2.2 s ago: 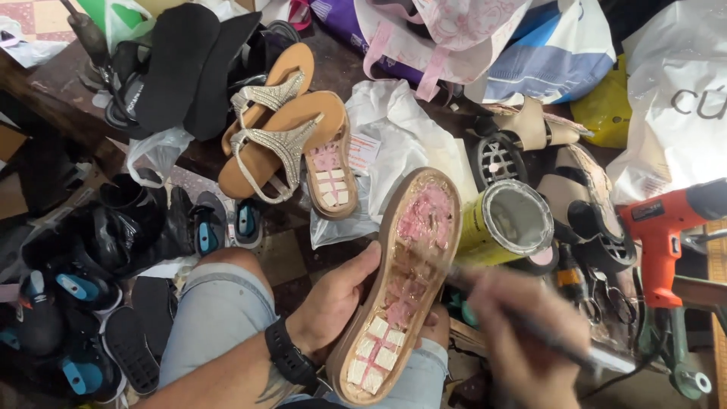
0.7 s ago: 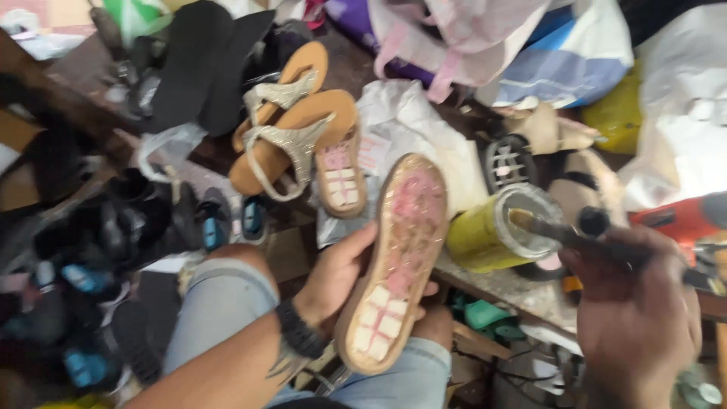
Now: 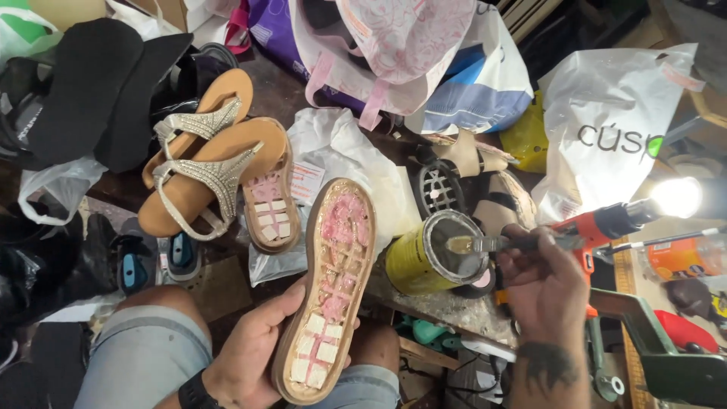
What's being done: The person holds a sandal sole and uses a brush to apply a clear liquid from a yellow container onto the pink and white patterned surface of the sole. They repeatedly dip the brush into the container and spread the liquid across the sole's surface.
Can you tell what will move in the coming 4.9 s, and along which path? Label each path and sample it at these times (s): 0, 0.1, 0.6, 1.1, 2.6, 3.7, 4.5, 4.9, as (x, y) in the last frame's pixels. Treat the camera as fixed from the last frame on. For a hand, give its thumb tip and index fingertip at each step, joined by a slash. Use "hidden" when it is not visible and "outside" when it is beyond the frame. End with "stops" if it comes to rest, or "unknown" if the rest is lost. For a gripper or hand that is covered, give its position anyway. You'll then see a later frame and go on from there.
tan sandal sole with pink and white grid: (329, 290) (332, 290) (338, 276) (346, 281) (358, 276) (351, 278) (265, 249) (257, 320)
black-handled glue brush: (513, 243) (516, 244) (508, 238) (496, 304) (426, 366) (419, 329) (499, 229) (499, 225)
left hand: (302, 282)/(343, 270) (306, 281)/(354, 283) (311, 267)/(365, 280) (316, 268)/(371, 279) (329, 268)/(379, 285) (325, 274)/(365, 289) (299, 338)/(320, 294) (309, 269)/(345, 267)
right hand: (544, 238)/(535, 235) (536, 246)/(529, 238) (536, 253)/(531, 249) (486, 305)/(504, 296) (399, 357)/(411, 339) (381, 358)/(379, 319) (495, 229)/(486, 223) (483, 231)/(482, 223)

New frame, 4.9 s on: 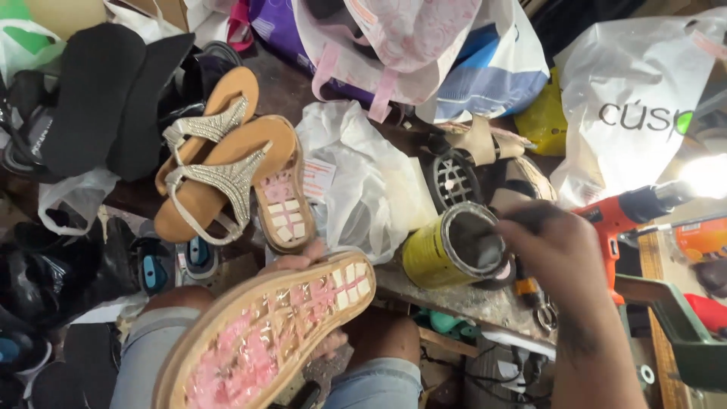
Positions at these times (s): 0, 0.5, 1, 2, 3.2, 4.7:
tan sandal sole with pink and white grid: (270, 329) (331, 341) (329, 343) (346, 374) (331, 377) (313, 344)
black-handled glue brush: (517, 222) (541, 246) (575, 247) (471, 336) (443, 345) outside
left hand: (320, 276)/(356, 271) (293, 304)/(314, 288) (300, 303)/(348, 270) (320, 329)/(353, 271) (314, 325)/(340, 261) (298, 280)/(324, 231)
right hand: (500, 229)/(499, 220) (560, 249)/(561, 250) (597, 263)/(592, 254) (442, 322)/(454, 313) (419, 326)/(430, 316) outside

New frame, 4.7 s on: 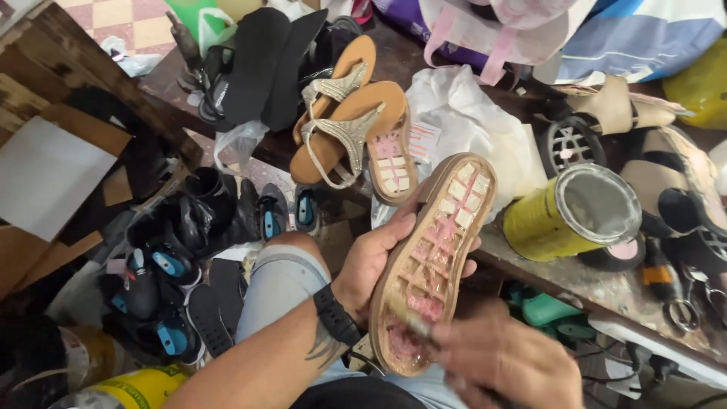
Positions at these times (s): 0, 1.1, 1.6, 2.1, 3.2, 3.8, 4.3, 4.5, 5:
tan sandal sole with pink and white grid: (432, 264) (401, 81) (483, 149) (488, 143) stops
tan sandal sole with pink and white grid: (391, 159) (391, 159) (391, 159) (410, 153) (407, 222) (444, 256) (476, 274) (473, 275) (483, 290)
black-handled glue brush: (449, 350) hidden hidden (658, 302) (671, 228) (684, 217) (689, 217) (589, 295) (595, 278)
left hand: (414, 218)/(438, 181) (435, 153)/(356, 50) (496, 218)/(454, 165) (425, 163)/(409, 139) (353, 221)/(424, 219) (397, 232)/(466, 260) (443, 222)/(513, 252) (444, 226)/(516, 270) (450, 236)/(523, 298)

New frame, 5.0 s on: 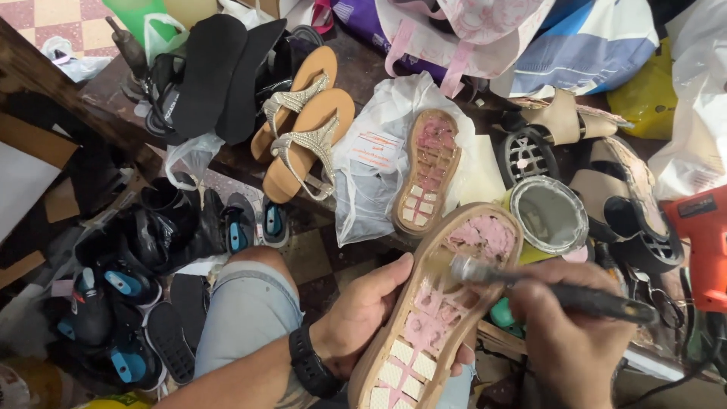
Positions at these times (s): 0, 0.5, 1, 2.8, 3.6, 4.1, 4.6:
tan sandal sole with pink and white grid: (434, 312) (427, 317) (430, 319) (392, 283) (378, 260) (399, 260) (426, 260)
black-handled glue brush: (543, 291) (555, 281) (552, 291) hidden (610, 221) (636, 220) (618, 271)
left hand: (407, 253)/(478, 313) (404, 260)/(476, 318) (403, 262)/(475, 311) (368, 233)/(428, 265) (341, 248)/(389, 252) (360, 246)/(416, 260) (392, 233)/(449, 253)
right hand: (526, 285)/(531, 280) (536, 282)/(541, 274) (534, 285)/(542, 278) (521, 380)/(490, 381) (635, 225)/(626, 215) (670, 221)/(656, 228) (618, 265)/(622, 274)

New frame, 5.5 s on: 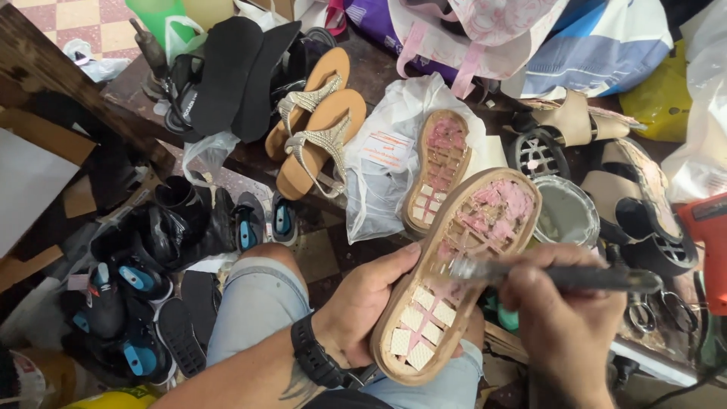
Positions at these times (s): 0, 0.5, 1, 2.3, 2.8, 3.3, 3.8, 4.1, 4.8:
tan sandal sole with pink and white grid: (454, 275) (447, 249) (441, 245) (407, 232) (376, 283) (417, 273) (424, 281) (422, 284) (424, 293)
black-handled glue brush: (545, 275) (516, 334) (544, 342) (655, 230) (590, 203) (640, 225) (626, 214) (637, 260) (574, 277)
left hand: (419, 244)/(475, 271) (414, 224)/(467, 251) (412, 221)/(452, 237) (404, 274)/(417, 222) (389, 289)/(412, 242) (384, 242)/(421, 222) (395, 253)/(423, 205) (391, 248)/(428, 201) (394, 270)/(437, 216)
right hand: (517, 273)/(522, 269) (489, 319)/(496, 308) (498, 329)/(506, 323) (644, 238)/(627, 218) (569, 213)/(567, 217) (676, 234)/(659, 235) (651, 234)/(656, 222) (651, 252)/(647, 256) (552, 275)/(565, 269)

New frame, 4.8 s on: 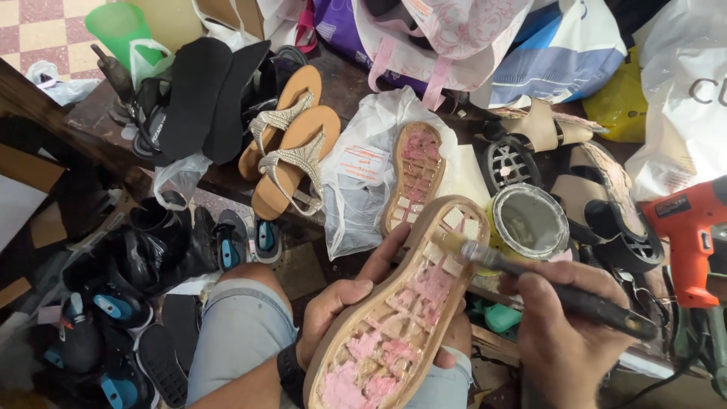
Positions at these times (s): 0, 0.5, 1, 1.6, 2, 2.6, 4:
tan sandal sole with pink and white grid: (400, 309) (401, 320) (405, 320) (408, 314) (399, 309) (377, 300) (403, 270)
black-handled glue brush: (543, 284) (574, 281) (563, 300) (546, 326) (528, 337) (436, 368) (602, 222)
left hand: (369, 289)/(410, 229) (371, 297)/(414, 240) (370, 303)/(414, 245) (377, 307)/(406, 244) (372, 297)/(400, 234) (357, 279)/(378, 224) (359, 251)/(420, 254)
right hand: (522, 283)/(535, 277) (542, 269)/(551, 263) (546, 281)/(555, 277) (524, 295)/(541, 299) (508, 323)/(510, 313) (501, 382)/(463, 363) (641, 228)/(623, 229)

